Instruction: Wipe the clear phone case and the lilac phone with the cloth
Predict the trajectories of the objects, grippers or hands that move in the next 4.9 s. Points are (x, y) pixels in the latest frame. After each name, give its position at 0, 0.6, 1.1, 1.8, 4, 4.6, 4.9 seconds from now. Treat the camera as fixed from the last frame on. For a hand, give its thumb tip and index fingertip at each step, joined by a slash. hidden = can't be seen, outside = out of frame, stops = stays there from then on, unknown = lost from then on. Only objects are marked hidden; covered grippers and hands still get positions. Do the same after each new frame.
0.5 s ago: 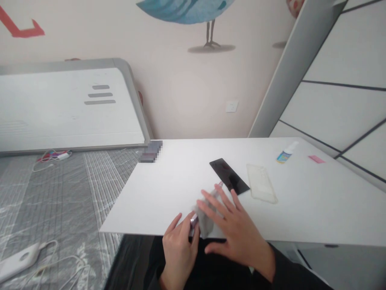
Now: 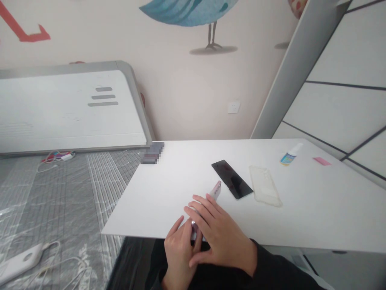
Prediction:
lilac phone: (206, 209) (206, 210) (204, 214) hidden (205, 218) (203, 221) (203, 223)
grey cleaning cloth: (202, 222) (201, 230) (209, 218) (196, 234) (206, 211) (202, 222) (208, 219)
right hand: (191, 251)/(190, 202) (192, 263)/(191, 210) (191, 243)/(197, 202) (188, 281)/(179, 212) (195, 215)/(193, 209) (199, 214)/(191, 219) (204, 206)/(197, 216)

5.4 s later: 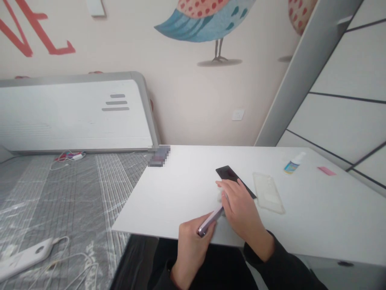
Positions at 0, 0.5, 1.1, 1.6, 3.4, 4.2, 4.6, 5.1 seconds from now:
lilac phone: (215, 217) (222, 215) (214, 219) (220, 216) (208, 212) hidden hidden (211, 227)
grey cleaning cloth: (224, 201) (222, 219) (213, 206) (227, 202) (213, 221) (207, 200) (206, 198) (207, 209)
left hand: (212, 220)/(217, 222) (217, 224)/(215, 239) (212, 223)/(216, 221) (207, 225)/(214, 222) (208, 196)/(207, 178) unknown
right hand: (222, 194)/(212, 186) (201, 261)/(196, 205) (205, 219)/(195, 194) (209, 221)/(193, 197) (218, 212)/(218, 179) (187, 244)/(195, 187) (185, 256)/(197, 189) (187, 275)/(199, 197)

